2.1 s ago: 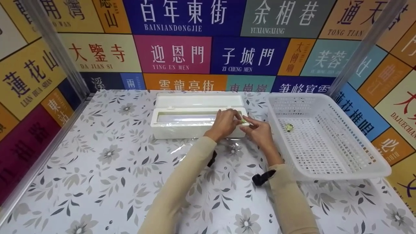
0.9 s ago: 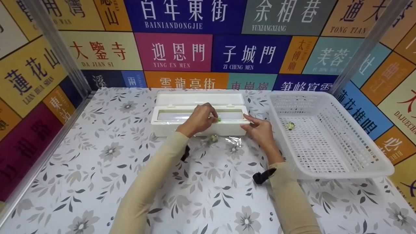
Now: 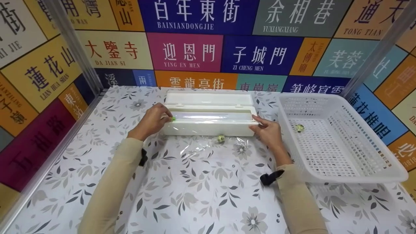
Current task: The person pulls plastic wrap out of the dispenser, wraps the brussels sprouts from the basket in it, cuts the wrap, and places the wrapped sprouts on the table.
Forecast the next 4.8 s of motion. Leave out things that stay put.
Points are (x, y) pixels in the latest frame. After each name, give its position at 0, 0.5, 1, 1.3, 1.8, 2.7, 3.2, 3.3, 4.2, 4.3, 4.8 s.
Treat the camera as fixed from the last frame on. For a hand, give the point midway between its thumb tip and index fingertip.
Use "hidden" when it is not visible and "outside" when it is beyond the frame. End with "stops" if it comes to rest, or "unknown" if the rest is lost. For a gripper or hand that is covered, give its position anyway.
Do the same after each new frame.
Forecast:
left hand: (175, 116) (172, 116) (155, 115) (157, 121) (170, 125) (178, 125) (179, 124) (180, 126) (176, 145) stops
right hand: (255, 118) (256, 118) (256, 118) (255, 117) (261, 120) (254, 120) (254, 121) (255, 122) (256, 139) (257, 141) (255, 144)

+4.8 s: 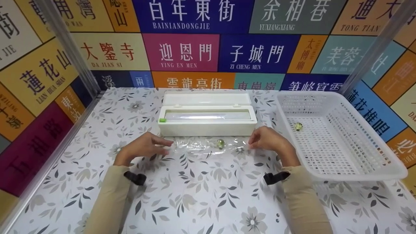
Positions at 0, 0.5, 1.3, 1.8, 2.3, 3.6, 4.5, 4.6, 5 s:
left hand: (174, 146) (193, 128) (224, 139) (223, 141) (223, 142) (221, 148) (221, 144) stops
right hand: (254, 144) (243, 129) (230, 137) (226, 141) (225, 142) (224, 145) (227, 148) (225, 150) (222, 148)

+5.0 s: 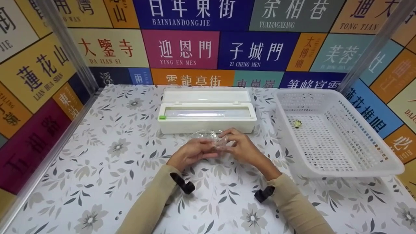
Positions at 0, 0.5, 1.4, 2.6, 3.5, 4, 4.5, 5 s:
left hand: (220, 141) (221, 144) (221, 145) (222, 148) (223, 148) (223, 149) (224, 149) (222, 145)

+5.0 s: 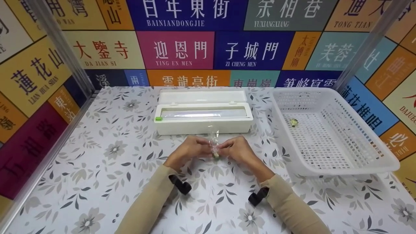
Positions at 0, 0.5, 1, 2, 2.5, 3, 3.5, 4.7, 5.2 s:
sheet of clear plastic wrap: (214, 146) (215, 153) (216, 155) (215, 152) (218, 153) stops

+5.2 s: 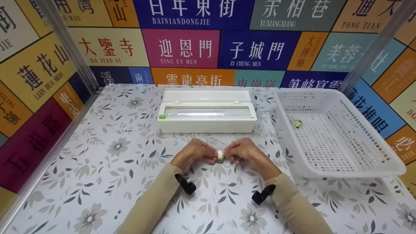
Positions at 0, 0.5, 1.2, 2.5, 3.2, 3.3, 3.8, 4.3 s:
brussels sprout: (220, 157) (220, 158) (222, 157) (214, 150) (188, 146) (181, 147) (159, 148) (144, 151)
sheet of clear plastic wrap: (220, 155) (220, 157) (222, 156) (214, 149) (187, 145) (180, 146) (158, 148) (143, 151)
left hand: (221, 151) (221, 150) (224, 149) (216, 141) (188, 140) (182, 140) (160, 142) (146, 145)
right hand: (229, 150) (225, 150) (225, 149) (221, 143) (195, 139) (189, 141) (166, 144) (152, 146)

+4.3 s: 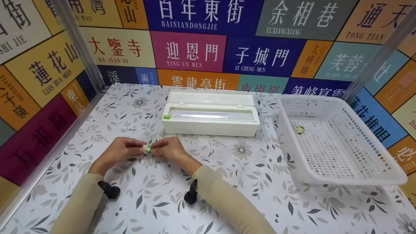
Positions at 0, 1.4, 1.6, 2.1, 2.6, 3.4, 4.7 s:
left hand: (150, 144) (144, 136) (149, 130) (166, 107) (182, 102) (180, 113) (179, 109)
right hand: (155, 146) (163, 144) (173, 137) (208, 123) (235, 108) (251, 112) (252, 114)

